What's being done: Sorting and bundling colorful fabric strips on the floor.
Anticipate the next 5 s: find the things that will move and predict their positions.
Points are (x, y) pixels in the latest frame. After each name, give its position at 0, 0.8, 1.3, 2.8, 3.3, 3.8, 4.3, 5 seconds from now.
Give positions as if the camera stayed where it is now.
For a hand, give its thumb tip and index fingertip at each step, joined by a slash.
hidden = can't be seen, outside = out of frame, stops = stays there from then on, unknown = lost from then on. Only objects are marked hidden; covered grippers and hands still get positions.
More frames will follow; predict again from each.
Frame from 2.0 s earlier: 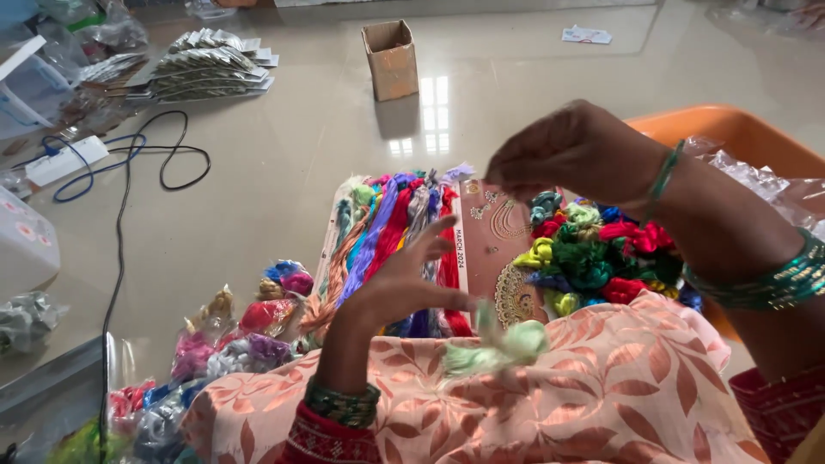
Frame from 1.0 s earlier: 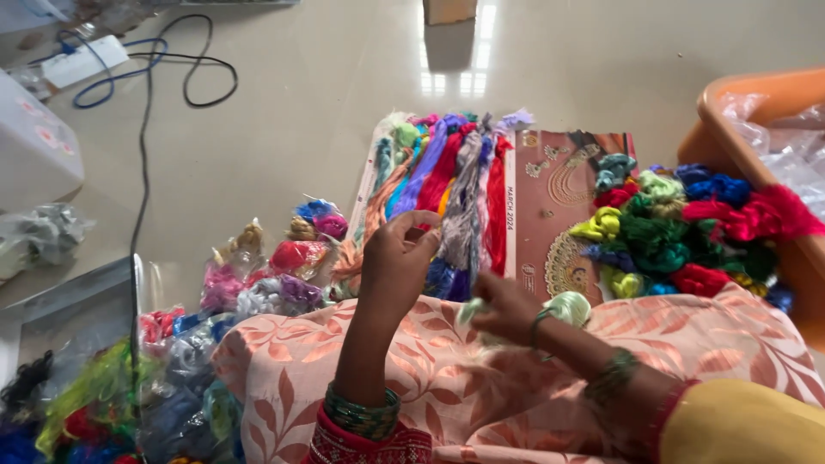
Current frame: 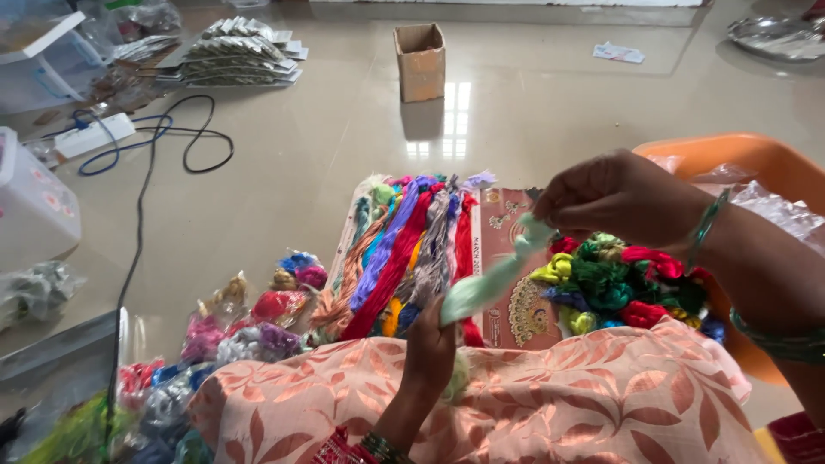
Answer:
pale mint green thread skein: (480, 291) (481, 328) (478, 267) (491, 260) (521, 252) (508, 290) (469, 291) (429, 321)
left hand: (448, 306)/(455, 304) (514, 292)/(517, 277) (488, 286)/(448, 236) (511, 277)/(522, 272) (454, 376)/(455, 354) (549, 266)/(502, 141) (437, 308)/(445, 334) (422, 277)/(468, 318)
right hand: (556, 215)/(539, 213) (545, 219)/(521, 197) (532, 215)/(509, 190) (526, 202)/(496, 187) (563, 159)/(544, 143) (513, 236)/(497, 225) (576, 244)/(557, 238) (478, 283)/(471, 269)

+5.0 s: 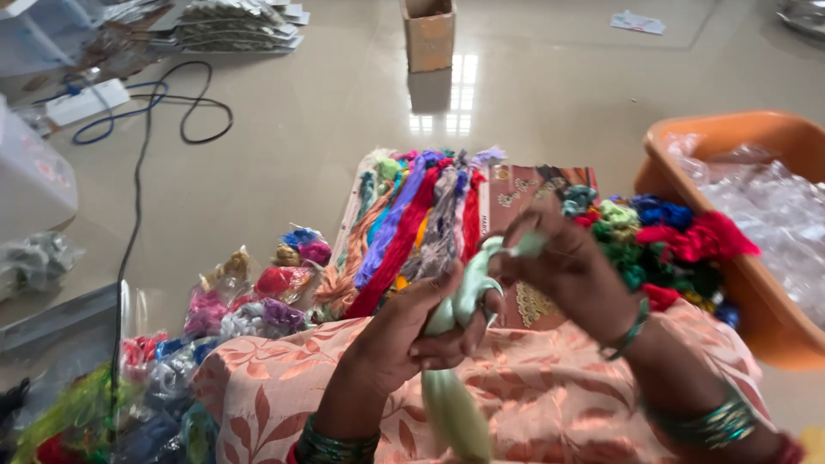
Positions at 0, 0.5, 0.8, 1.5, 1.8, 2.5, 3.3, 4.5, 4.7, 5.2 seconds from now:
pale mint green thread skein: (455, 309) (438, 296) (445, 294) (454, 289) (458, 285) (462, 290) (469, 294) (478, 263) (496, 245) (518, 240)
left hand: (448, 263)/(495, 307) (430, 259)/(469, 283) (455, 292)/(475, 302) (462, 301)/(468, 303) (465, 291)/(465, 280) (462, 288)/(466, 287) (457, 296)/(467, 292) (474, 298)/(463, 265) (500, 296)/(476, 247) (502, 273)/(493, 259)
right hand: (505, 270)/(498, 255) (481, 286)/(461, 288) (474, 305)/(464, 303) (480, 302)/(473, 300) (486, 293)/(483, 290) (489, 288)/(478, 296) (491, 274)/(473, 270) (513, 252)/(505, 236) (514, 229)/(502, 218) (558, 215)/(529, 199)

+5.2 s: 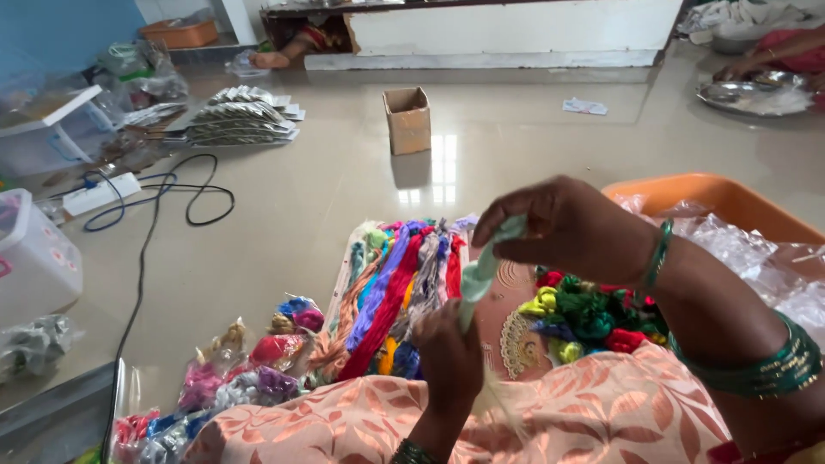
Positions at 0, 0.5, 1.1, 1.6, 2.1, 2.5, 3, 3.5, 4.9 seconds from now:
pale mint green thread skein: (476, 284) (482, 286) (494, 289) (500, 332) (478, 356) (451, 331) (415, 325) (422, 329) (419, 341)
left hand: (471, 316)/(462, 304) (473, 389)/(448, 329) (474, 338)/(485, 348) (412, 356)/(417, 379) (461, 343)/(486, 350) (453, 345)/(461, 353) (429, 324)/(440, 330) (437, 332)/(450, 338) (436, 350)/(440, 362)
right hand: (494, 260)/(472, 249) (490, 248)/(468, 235) (529, 242)/(516, 226) (613, 302)/(596, 290) (535, 375)/(498, 358) (463, 315)/(461, 311) (456, 323)/(444, 315) (452, 337)/(452, 328) (450, 336)/(454, 326)

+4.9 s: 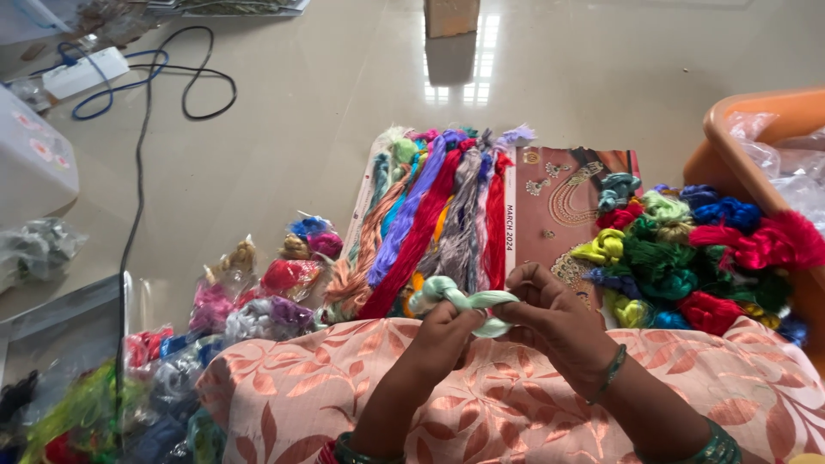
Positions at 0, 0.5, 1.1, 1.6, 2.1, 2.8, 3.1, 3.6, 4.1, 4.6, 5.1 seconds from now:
pale mint green thread skein: (460, 302) (450, 298) (453, 295) (459, 299) (469, 293) (485, 302) (495, 319) (502, 297) (494, 304) (496, 318) (501, 317)
left hand: (479, 312)/(483, 325) (468, 315)/(470, 333) (472, 316)/(462, 327) (478, 309)/(466, 330) (477, 309)/(442, 282) (482, 313)/(490, 306) (487, 323)/(503, 318) (492, 316)/(480, 278) (493, 323)/(490, 298) (489, 332)/(497, 318) (496, 334)/(504, 312)
right hand: (504, 304)/(508, 291) (491, 323)/(491, 322) (495, 329)/(482, 321) (494, 329)/(490, 309) (489, 334)/(486, 312) (493, 325)/(494, 307) (509, 334)/(501, 322) (512, 316)/(512, 307) (514, 315)/(504, 318) (525, 307)/(516, 315) (528, 306)/(516, 316)

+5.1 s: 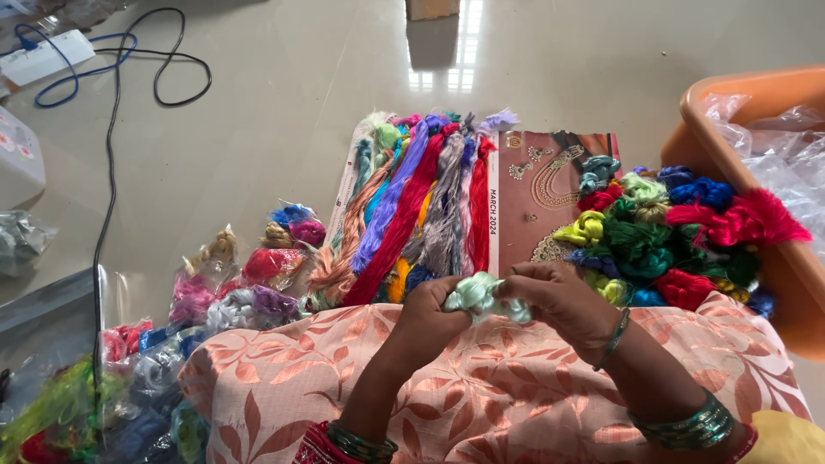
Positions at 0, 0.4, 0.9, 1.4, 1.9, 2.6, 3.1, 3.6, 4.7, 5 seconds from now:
pale mint green thread skein: (481, 296) (483, 293) (469, 287) (470, 286) (467, 301) (467, 271) (486, 276) (494, 280) (487, 319) (495, 292)
left hand: (477, 313)/(484, 292) (473, 313)/(482, 286) (432, 262)/(448, 277) (441, 263)/(455, 267) (455, 282)/(460, 281) (418, 253)/(439, 257) (445, 286)/(459, 288) (458, 284)/(454, 271) (470, 301)/(473, 308) (457, 289)/(475, 293)
right hand: (507, 285)/(495, 295) (514, 274)/(504, 287) (501, 283)/(492, 282) (510, 283)/(497, 277) (499, 309)/(480, 295) (537, 255)/(522, 245) (549, 255)/(535, 246) (541, 258)/(531, 250) (524, 303)/(515, 299) (537, 267)/(527, 259)

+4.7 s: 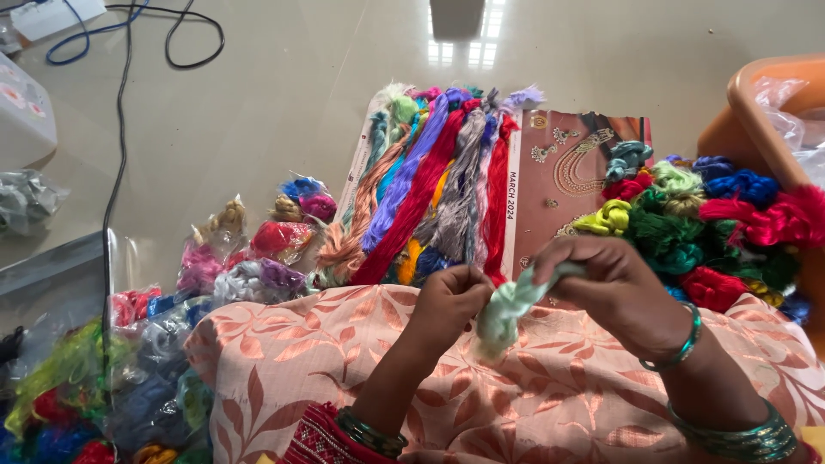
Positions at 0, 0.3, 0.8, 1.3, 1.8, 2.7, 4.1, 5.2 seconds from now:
pale mint green thread skein: (507, 307) (517, 279) (537, 242) (524, 235) (491, 291) (495, 281) (500, 264) (496, 262)
left hand: (488, 287)/(491, 294) (476, 273)/(494, 279) (507, 279)/(512, 308) (475, 267)/(487, 287) (475, 264)/(484, 293) (487, 288)/(490, 281) (490, 281)/(498, 274) (480, 273)/(488, 256)
right hand: (549, 293)/(540, 289) (567, 256)/(556, 247) (605, 207)/(599, 197) (604, 204)/(597, 194) (502, 332)/(488, 312) (503, 297)/(481, 256) (523, 259)/(520, 235) (525, 256)/(527, 246)

